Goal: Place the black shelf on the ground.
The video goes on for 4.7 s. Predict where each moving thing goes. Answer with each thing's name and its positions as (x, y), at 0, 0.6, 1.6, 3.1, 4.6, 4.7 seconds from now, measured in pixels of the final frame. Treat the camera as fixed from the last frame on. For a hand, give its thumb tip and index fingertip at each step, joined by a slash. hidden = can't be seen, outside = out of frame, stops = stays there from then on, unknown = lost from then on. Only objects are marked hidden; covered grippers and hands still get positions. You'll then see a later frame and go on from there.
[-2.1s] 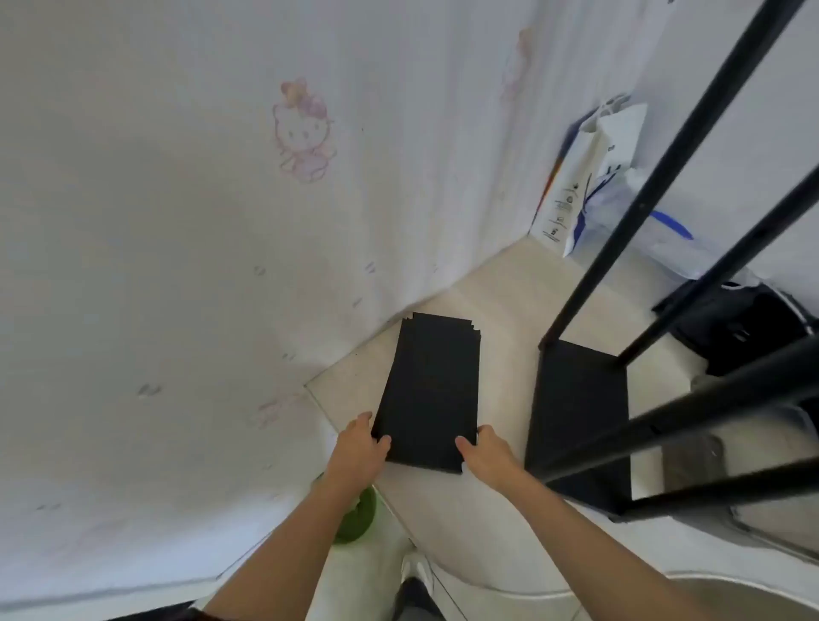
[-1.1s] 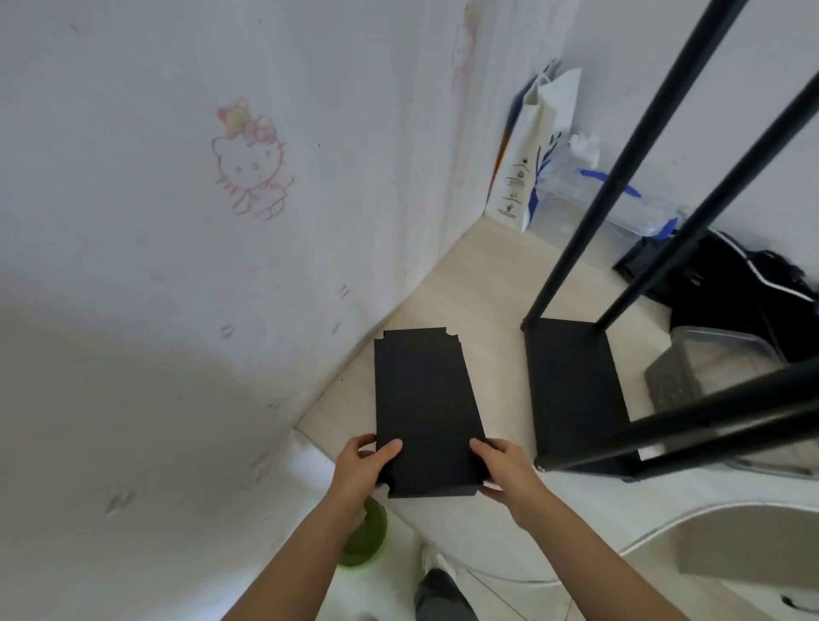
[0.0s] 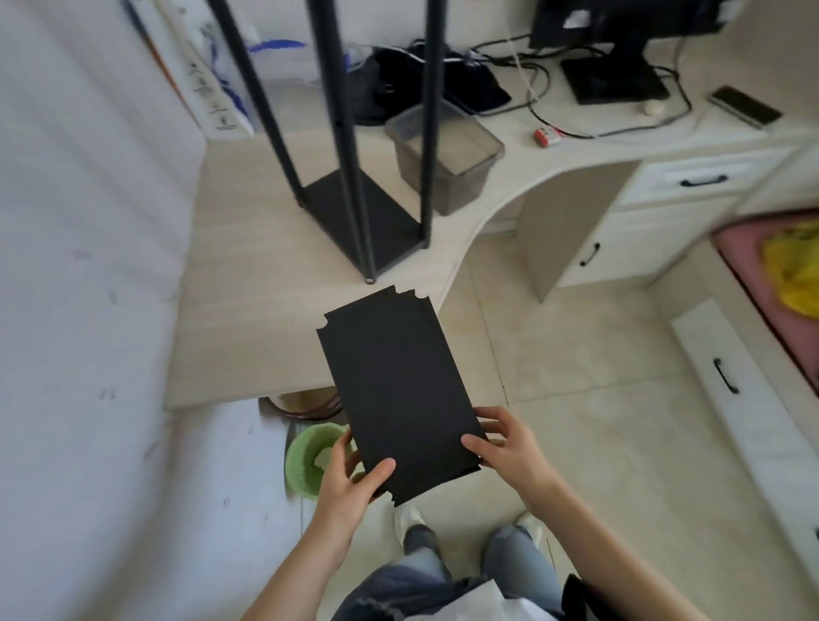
stack of black shelf panels: (401, 391) (670, 412) (769, 463) (623, 467) (636, 476) (636, 476)
left hand: (391, 462)/(362, 425) (642, 476)/(618, 426) (744, 472)/(726, 443) (606, 473)/(600, 458) (705, 400)/(704, 380) (678, 403)/(677, 379)
right hand: (464, 436)/(470, 414) (737, 495)/(741, 477) (795, 525)/(806, 523) (633, 506)/(638, 504) (751, 403)/(741, 379) (731, 390)/(715, 362)

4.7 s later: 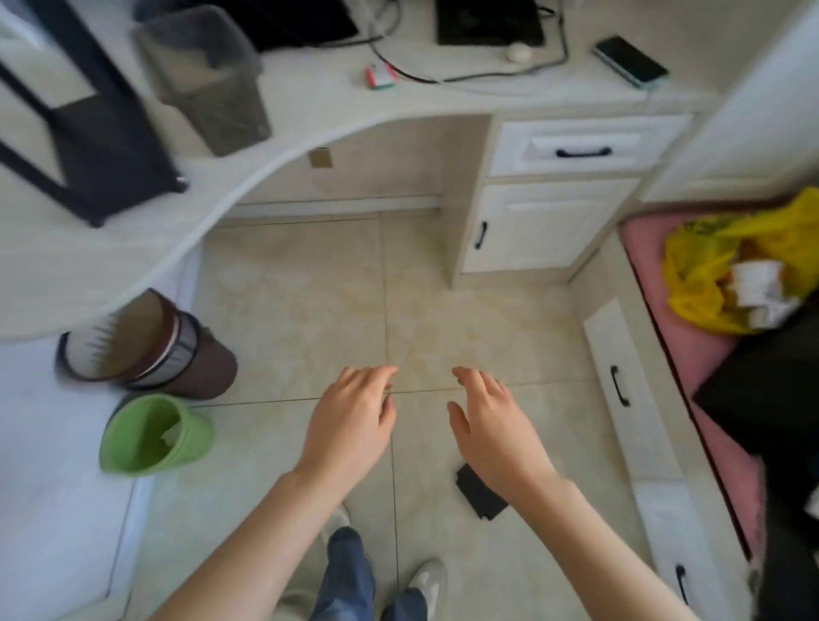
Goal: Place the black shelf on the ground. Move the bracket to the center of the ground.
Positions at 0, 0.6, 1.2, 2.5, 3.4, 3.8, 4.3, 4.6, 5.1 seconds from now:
black four-post bracket: (113, 156) (113, 156) (113, 156) (37, 60) outside (45, 239) (318, 377) (427, 432) outside
left hand: (385, 404)/(394, 374) (109, 361)/(107, 328) outside outside outside unknown
right hand: (453, 396)/(456, 360) (224, 283)/(233, 254) (128, 103)/(135, 79) outside outside outside outside (686, 223)/(796, 140) outside

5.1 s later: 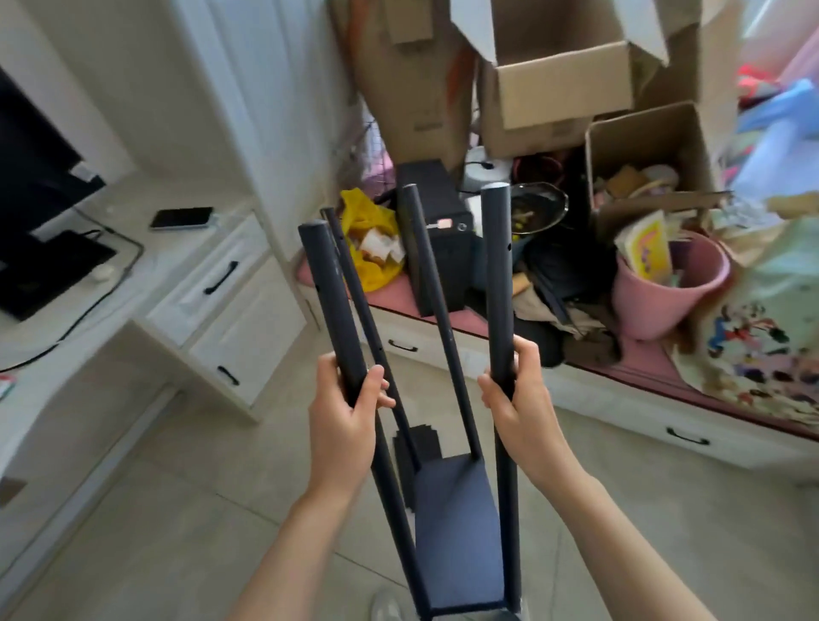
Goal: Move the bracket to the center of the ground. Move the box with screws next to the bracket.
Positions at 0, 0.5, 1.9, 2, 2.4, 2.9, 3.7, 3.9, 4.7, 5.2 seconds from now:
black four-post bracket: (458, 533) (574, 530) (532, 470) (531, 465) (530, 464) (526, 469) (511, 471) stops
left hand: (376, 367)/(367, 370) (573, 399)/(571, 398) (535, 449)/(534, 444) (535, 453)/(535, 445) (538, 490)/(532, 480) (533, 516)/(527, 499) (516, 503)/(516, 492) (481, 512)/(481, 501) outside outside
right hand: (482, 375)/(490, 344) (667, 397)/(675, 383) (601, 452)/(602, 441) (601, 458)/(602, 447) (602, 498)/(599, 486) (600, 521)/(595, 506) (597, 507)/(588, 492) (557, 509)/(545, 497) (271, 594)/(266, 582) (80, 570)/(77, 570)

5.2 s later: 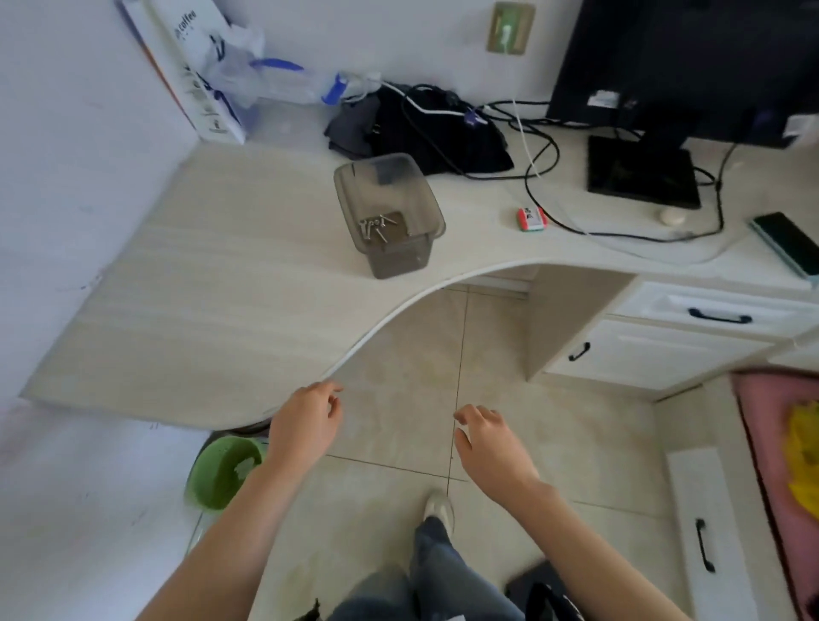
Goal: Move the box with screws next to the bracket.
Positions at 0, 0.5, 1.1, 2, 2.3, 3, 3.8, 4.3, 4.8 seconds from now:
translucent plastic box with screws: (389, 214) (389, 214) (394, 215) (404, 244) (406, 243) (464, 301) (562, 574) outside outside
left hand: (334, 398)/(337, 384) (347, 262)/(352, 256) (356, 173)/(357, 157) (359, 207)/(351, 208) (348, 212)/(343, 216) (398, 274)/(392, 274) (510, 487)/(504, 490) outside outside
right hand: (463, 423)/(456, 409) (431, 291)/(426, 289) (417, 240)/(405, 255) (450, 241)/(454, 245) (461, 229)/(469, 221) (528, 300)/(538, 292) outside outside outside

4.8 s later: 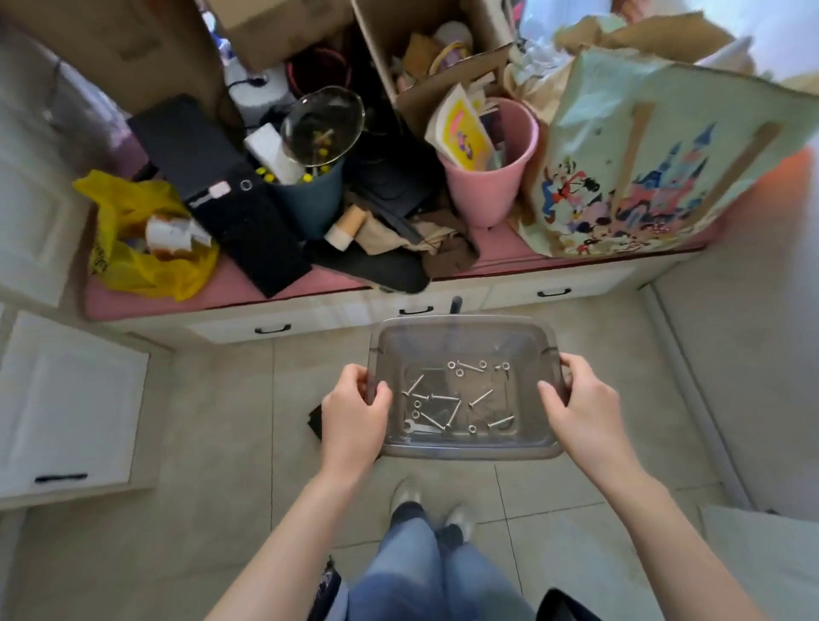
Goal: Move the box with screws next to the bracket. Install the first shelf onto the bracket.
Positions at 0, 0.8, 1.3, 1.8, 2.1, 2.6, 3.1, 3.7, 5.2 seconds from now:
translucent plastic box with screws: (466, 387) (673, 378) (632, 410) (544, 412) (527, 414) (523, 420) (525, 421) (526, 413) (527, 423)
left hand: (379, 383)/(373, 392) (601, 376)/(609, 384) (585, 420)/(581, 430) (520, 422)/(516, 429) (514, 429)/(511, 437) (515, 441)/(515, 447) (501, 424)/(491, 425) (500, 416)/(504, 406) (463, 468)/(460, 470)
right hand: (545, 386)/(551, 363) (746, 372)/(741, 351) (689, 395)/(685, 377) (580, 400)/(579, 389) (555, 397)/(550, 386) (542, 396)/(538, 384) (545, 420)/(561, 408) (539, 425)/(551, 411) (496, 420)/(494, 401)

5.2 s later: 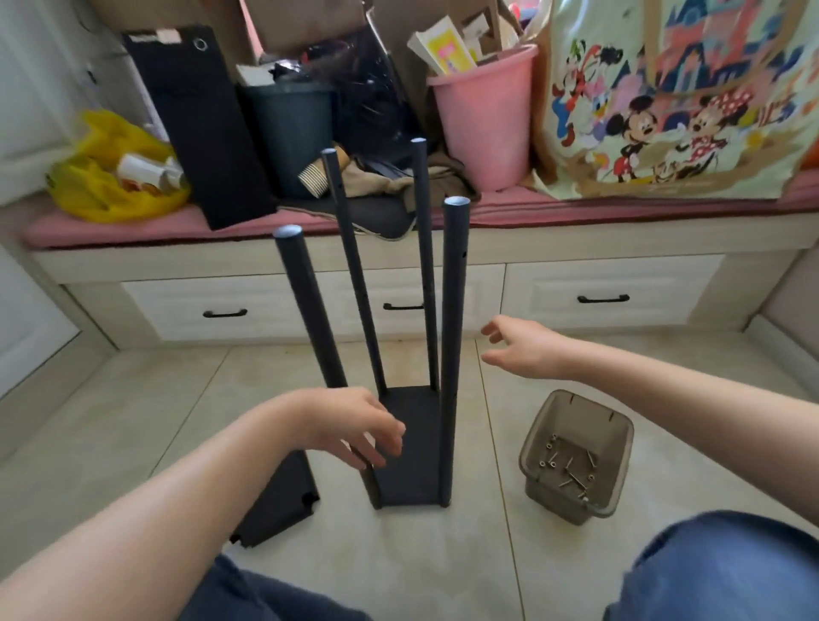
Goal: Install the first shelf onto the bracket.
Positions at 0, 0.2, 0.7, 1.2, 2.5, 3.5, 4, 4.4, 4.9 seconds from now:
black four-post bracket: (412, 446) (412, 446) (410, 445) (412, 445) (416, 458) (417, 461) (428, 458) (430, 455) (424, 451)
left hand: (400, 430)/(398, 446) (340, 412)/(340, 428) (275, 324)/(286, 318) (346, 414)/(361, 366) (314, 353)/(300, 331) (379, 385)/(374, 372) (351, 360)/(345, 336) (340, 355)/(334, 332) (333, 348)/(327, 332)
right hand: (482, 350)/(483, 327) (472, 341)/(476, 315) (439, 340)/(449, 311) (440, 322)/(440, 305) (355, 379)/(352, 355) (478, 306)/(491, 286) (519, 323)/(524, 301) (519, 330)/(525, 308) (505, 342)/(516, 352)

